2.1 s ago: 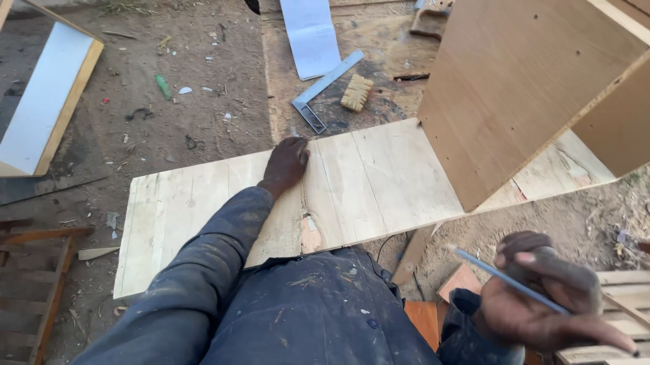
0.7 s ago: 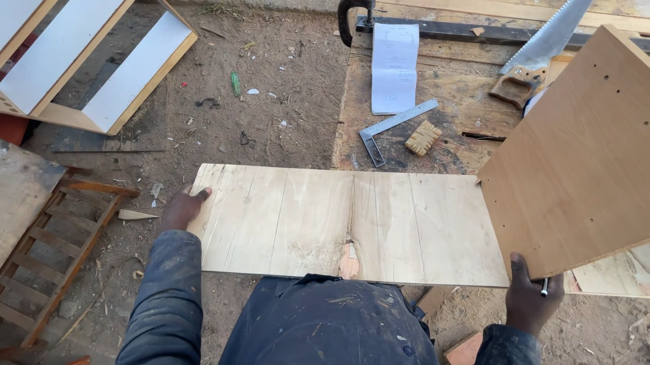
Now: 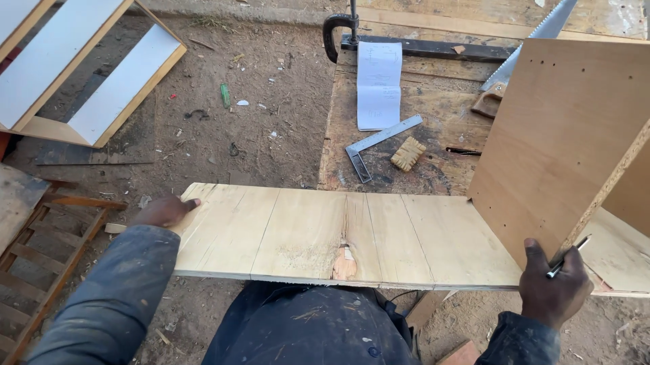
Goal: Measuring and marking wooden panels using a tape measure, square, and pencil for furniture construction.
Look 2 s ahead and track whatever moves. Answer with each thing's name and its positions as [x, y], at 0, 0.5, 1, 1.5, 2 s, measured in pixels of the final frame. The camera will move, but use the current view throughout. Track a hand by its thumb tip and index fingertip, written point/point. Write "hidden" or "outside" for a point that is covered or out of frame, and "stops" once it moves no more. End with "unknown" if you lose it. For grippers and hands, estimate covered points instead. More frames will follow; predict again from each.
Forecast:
wooden panel assembly with shelves: [427, 231] [437, 191] [455, 164] [506, 162] [566, 182]
pencil: [568, 258] [602, 242] outside outside outside
left hand: [201, 198]/[177, 204] [226, 182]/[207, 180] [267, 155]/[257, 164] [300, 160]/[284, 166] [332, 159]/[306, 163]
right hand: [531, 239]/[551, 275] [575, 213]/[595, 226] [641, 217]/outside outside outside

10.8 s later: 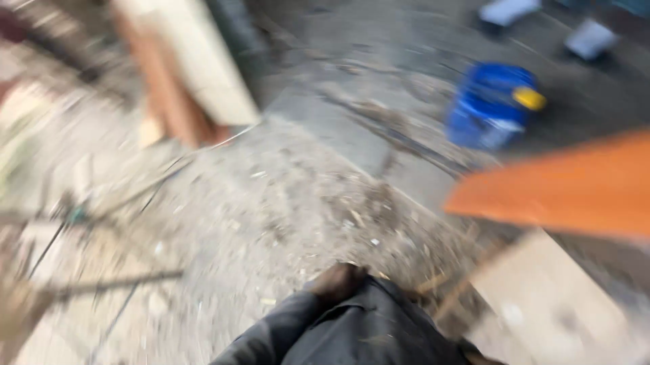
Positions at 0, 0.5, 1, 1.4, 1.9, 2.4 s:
black and yellow tape measure: hidden outside outside outside [34, 298] [112, 314]
left hand: [368, 268]/[356, 285] [222, 310]/[237, 318] [156, 358]/[165, 361] outside outside outside

